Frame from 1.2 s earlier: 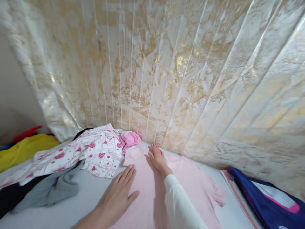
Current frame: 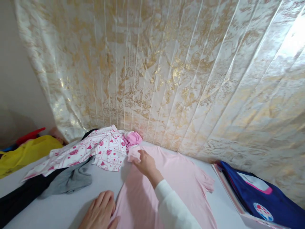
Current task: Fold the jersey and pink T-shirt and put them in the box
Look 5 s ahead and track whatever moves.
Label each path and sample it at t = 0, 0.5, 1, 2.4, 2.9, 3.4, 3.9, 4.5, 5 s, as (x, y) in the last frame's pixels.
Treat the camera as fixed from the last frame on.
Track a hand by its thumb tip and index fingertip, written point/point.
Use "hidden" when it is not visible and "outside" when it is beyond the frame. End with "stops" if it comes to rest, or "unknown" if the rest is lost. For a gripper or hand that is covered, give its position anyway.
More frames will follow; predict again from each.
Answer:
light pink T-shirt: (155, 200) (163, 194) (173, 192) (173, 186) (167, 187) (167, 186) (168, 185) (172, 183) (170, 185)
right hand: (136, 162)/(140, 154) (152, 149)/(153, 146) (169, 161)/(170, 157) (175, 162)/(174, 157) (171, 176)/(166, 176) (169, 175)/(166, 175) (171, 174)/(166, 174) (174, 160)/(173, 161) (174, 160)/(173, 158)

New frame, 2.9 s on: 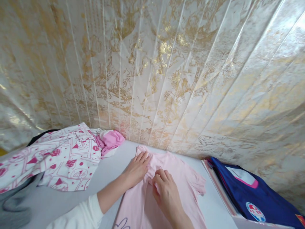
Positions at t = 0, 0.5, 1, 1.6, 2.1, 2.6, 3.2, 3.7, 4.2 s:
light pink T-shirt: (153, 200) (152, 200) (154, 200) (159, 195) (157, 195) (158, 202) (172, 205) (175, 213) (155, 223)
left hand: (147, 166)/(151, 157) (147, 166)/(151, 157) (144, 172)/(152, 169) (142, 187)/(147, 189) (142, 162)/(145, 153) (140, 164)/(145, 156) (141, 181)/(143, 177) (139, 192)/(143, 188) (140, 215)/(144, 195)
right hand: (158, 185)/(152, 185) (156, 184)/(152, 185) (157, 184)/(152, 185) (162, 161)/(161, 163) (162, 162)/(161, 159) (164, 165)/(161, 160) (150, 189)/(145, 182) (149, 187)/(143, 191) (147, 184)/(144, 185)

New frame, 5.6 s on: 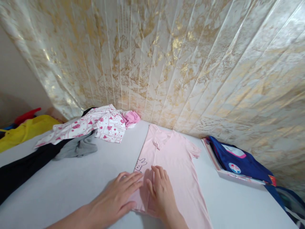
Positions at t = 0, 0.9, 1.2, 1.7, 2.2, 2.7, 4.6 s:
light pink T-shirt: (169, 169) (168, 168) (168, 168) (170, 167) (175, 165) (169, 166) (160, 158)
left hand: (133, 200)/(144, 185) (127, 204)/(132, 206) (124, 204)/(129, 210) (130, 228)/(146, 195) (139, 205)/(155, 191) (153, 177)/(162, 168) (164, 134)/(162, 131)
right hand: (151, 180)/(150, 169) (152, 211)/(141, 209) (151, 205)/(142, 211) (159, 180)/(150, 169) (158, 163)/(157, 152) (201, 188)/(201, 193) unknown

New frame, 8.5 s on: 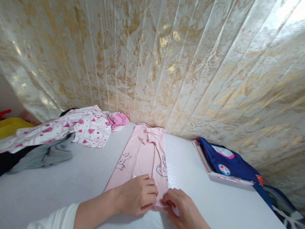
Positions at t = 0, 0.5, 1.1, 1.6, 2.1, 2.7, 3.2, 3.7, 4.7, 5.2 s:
left hand: (155, 207)/(153, 207) (151, 214)/(157, 208) (155, 200)/(155, 200) (159, 196)/(166, 188) unknown
right hand: (173, 212)/(164, 207) (179, 197)/(166, 190) (164, 145)/(157, 142) (158, 140)/(156, 141) (158, 139)/(156, 142) (163, 140)/(163, 142) stops

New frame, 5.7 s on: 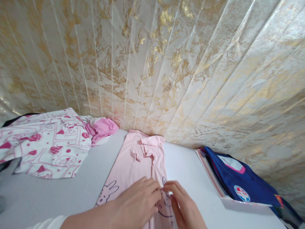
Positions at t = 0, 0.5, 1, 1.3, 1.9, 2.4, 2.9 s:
light pink T-shirt: (141, 176) (138, 175) (139, 176) (139, 176) (141, 178) (137, 182) (158, 189)
left hand: (157, 204)/(160, 200) (155, 220)/(152, 219) unknown
right hand: (168, 198)/(159, 195) (162, 171)/(159, 158) (158, 163)/(152, 167) (157, 161)/(153, 165) (163, 165)/(159, 165) (167, 206)/(161, 191) (203, 216)/(198, 203)

